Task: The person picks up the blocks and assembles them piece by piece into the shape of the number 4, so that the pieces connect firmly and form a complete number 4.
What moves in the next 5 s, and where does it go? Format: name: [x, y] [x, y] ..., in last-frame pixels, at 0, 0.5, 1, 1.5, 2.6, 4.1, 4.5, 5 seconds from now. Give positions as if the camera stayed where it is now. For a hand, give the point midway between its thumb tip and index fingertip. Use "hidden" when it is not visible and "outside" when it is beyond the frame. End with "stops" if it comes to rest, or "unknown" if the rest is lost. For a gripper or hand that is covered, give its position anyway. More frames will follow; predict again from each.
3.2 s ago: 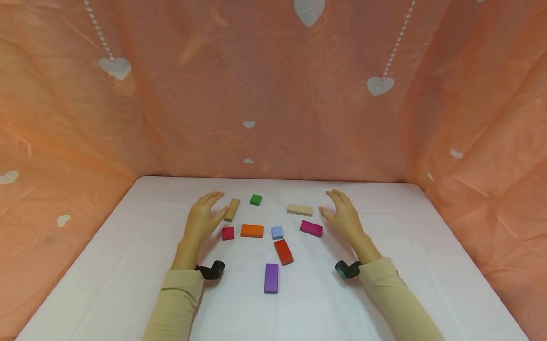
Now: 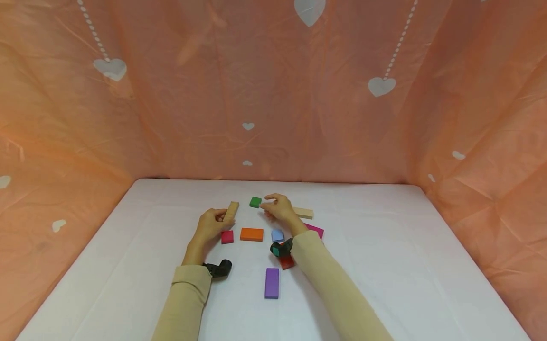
plain wooden rectangular block: [231, 212] [231, 213] [234, 213] [237, 213] [251, 215] stops
left hand: [226, 217] [226, 217] [229, 218] [233, 219] [246, 219] [250, 220] [250, 220] [243, 219]

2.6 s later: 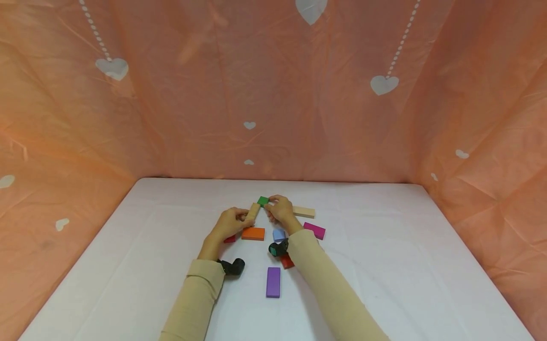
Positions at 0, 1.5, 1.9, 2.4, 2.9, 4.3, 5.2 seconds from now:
left hand: [247, 218] [252, 219] [252, 219] [244, 218] [238, 222] [227, 235] [234, 234]
right hand: [263, 203] [262, 203] [262, 202] [261, 203] [259, 214] [263, 233] [269, 234]

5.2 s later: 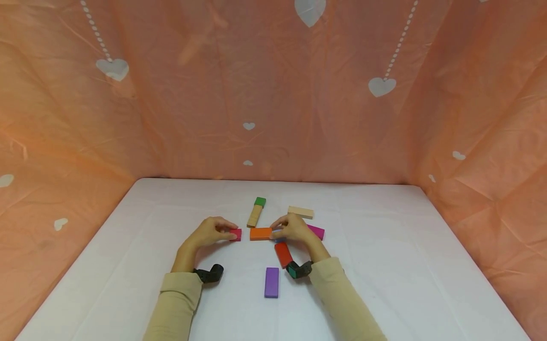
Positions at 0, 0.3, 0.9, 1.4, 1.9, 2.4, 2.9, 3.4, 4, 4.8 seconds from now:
crimson pink square block: [235, 235] [239, 235] [241, 234] [243, 233] [245, 233] [247, 232] stops
left hand: [233, 234] [236, 232] [235, 233] [236, 233] [239, 232] [241, 231] [242, 232] [242, 230] [251, 229] [254, 232]
right hand: [267, 234] [268, 234] [270, 234] [270, 234] [271, 233] [271, 234] [272, 233] [273, 232] [280, 235] [284, 235]

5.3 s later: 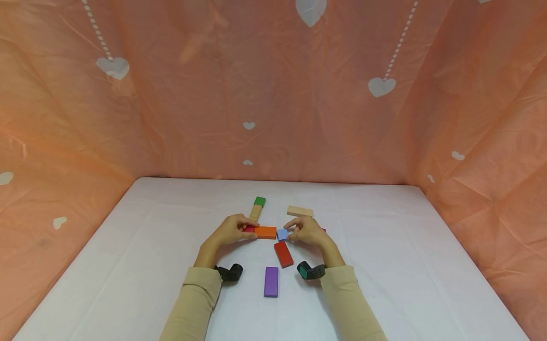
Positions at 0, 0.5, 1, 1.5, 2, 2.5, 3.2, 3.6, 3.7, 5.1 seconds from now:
right hand: [283, 235] [283, 234] [282, 234] [282, 234] [282, 233] [282, 233] [282, 233] [281, 232] [281, 232] [302, 227]

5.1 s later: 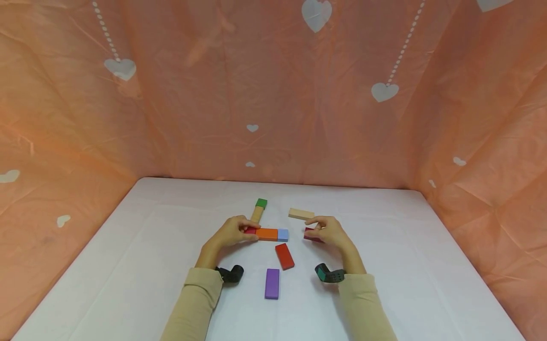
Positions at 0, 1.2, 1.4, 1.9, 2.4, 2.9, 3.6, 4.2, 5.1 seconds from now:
right hand: [303, 230] [314, 231] [315, 232] [316, 235] [316, 235] [314, 235] [311, 234] [309, 235] [306, 235]

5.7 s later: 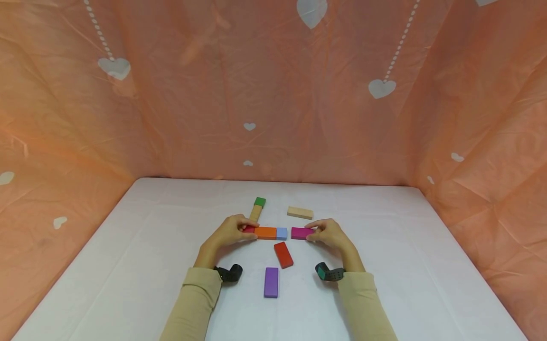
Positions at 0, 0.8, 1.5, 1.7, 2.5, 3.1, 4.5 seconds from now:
right hand: [303, 233] [302, 234] [302, 234] [301, 234] [299, 234] [298, 234] [303, 219]

